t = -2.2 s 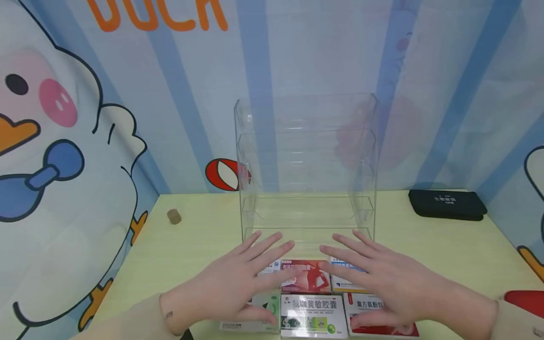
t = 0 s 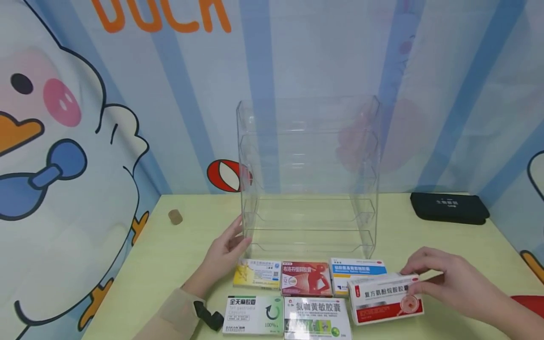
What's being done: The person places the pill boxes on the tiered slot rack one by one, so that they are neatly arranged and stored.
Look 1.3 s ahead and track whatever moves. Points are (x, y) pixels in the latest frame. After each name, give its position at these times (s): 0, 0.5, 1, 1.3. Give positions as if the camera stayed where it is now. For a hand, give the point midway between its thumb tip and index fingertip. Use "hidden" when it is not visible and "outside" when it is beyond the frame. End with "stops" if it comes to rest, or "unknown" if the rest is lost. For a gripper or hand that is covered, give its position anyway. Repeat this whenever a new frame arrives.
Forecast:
white and red pill box: (386, 298) (349, 210) (314, 158) (305, 123)
right hand: (392, 273) (366, 205) (332, 157) (325, 127)

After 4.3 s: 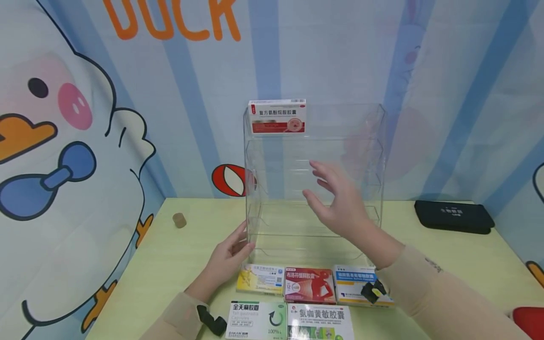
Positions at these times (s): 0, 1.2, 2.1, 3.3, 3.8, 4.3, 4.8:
white pill box with green leaf picture: (320, 323) (320, 323) (320, 323) (329, 318) (338, 253) (342, 187) (345, 131)
right hand: (302, 178) (321, 285) (325, 310) (340, 301) (351, 247) (360, 188) (363, 135)

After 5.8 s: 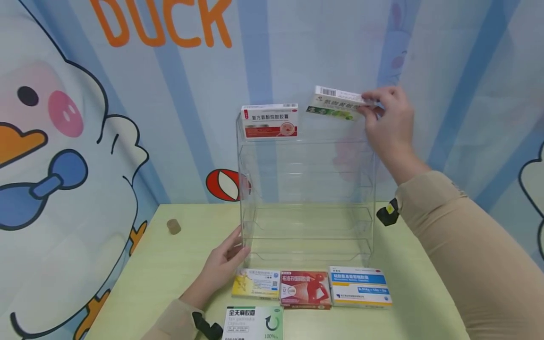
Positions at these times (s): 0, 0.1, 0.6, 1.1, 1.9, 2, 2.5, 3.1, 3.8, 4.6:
white pill box with green leaf picture: (340, 104) (341, 108) (342, 117) stops
right hand: (353, 108) (353, 109) (352, 115) (349, 118) (339, 147) (330, 162) (303, 214) (275, 258) (268, 293) (268, 312)

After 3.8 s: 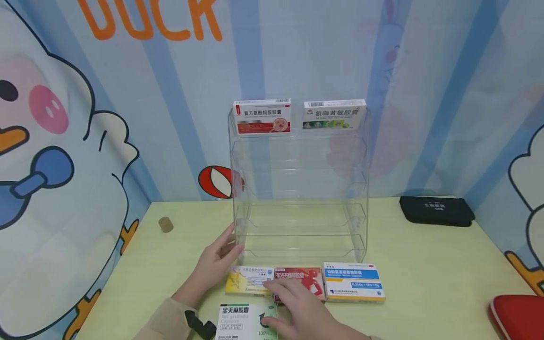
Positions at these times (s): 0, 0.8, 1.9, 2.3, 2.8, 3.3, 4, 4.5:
white and green pill box with circular arrow: (246, 323) (248, 324) (257, 297) (276, 244) (293, 177) (290, 147) (278, 152) (269, 152)
right hand: (261, 291) (261, 310) (272, 284) (291, 238) (309, 180) (306, 153) (291, 151) (286, 153)

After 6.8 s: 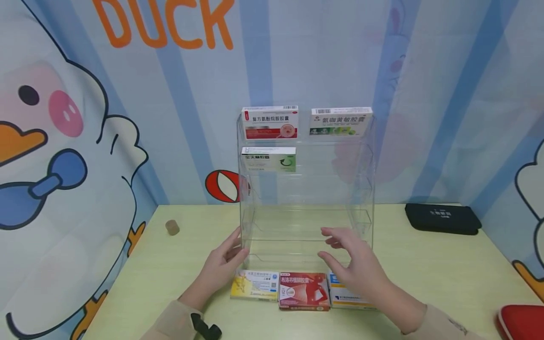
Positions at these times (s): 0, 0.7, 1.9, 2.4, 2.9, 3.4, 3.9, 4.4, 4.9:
blue and white pill box: (346, 294) (346, 294) (346, 294) (363, 289) (366, 290) (362, 265) (357, 208) (344, 158) (338, 141)
right hand: (316, 236) (346, 265) (360, 275) (360, 276) (364, 273) (365, 254) (364, 203) (355, 158) (349, 140)

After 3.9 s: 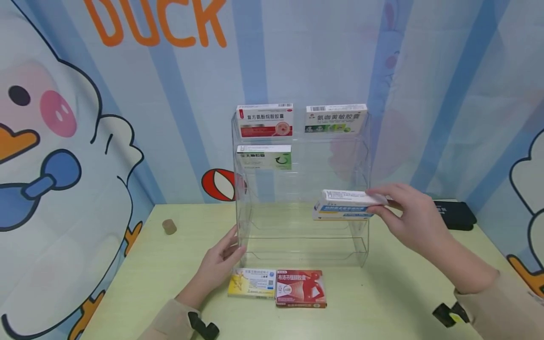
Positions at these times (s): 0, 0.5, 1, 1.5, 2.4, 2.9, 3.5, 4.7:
blue and white pill box: (349, 205) (337, 156) (332, 139) (334, 144) (334, 153) stops
right hand: (359, 200) (350, 155) (344, 137) (343, 139) (341, 146) (341, 147) (327, 172) (302, 255)

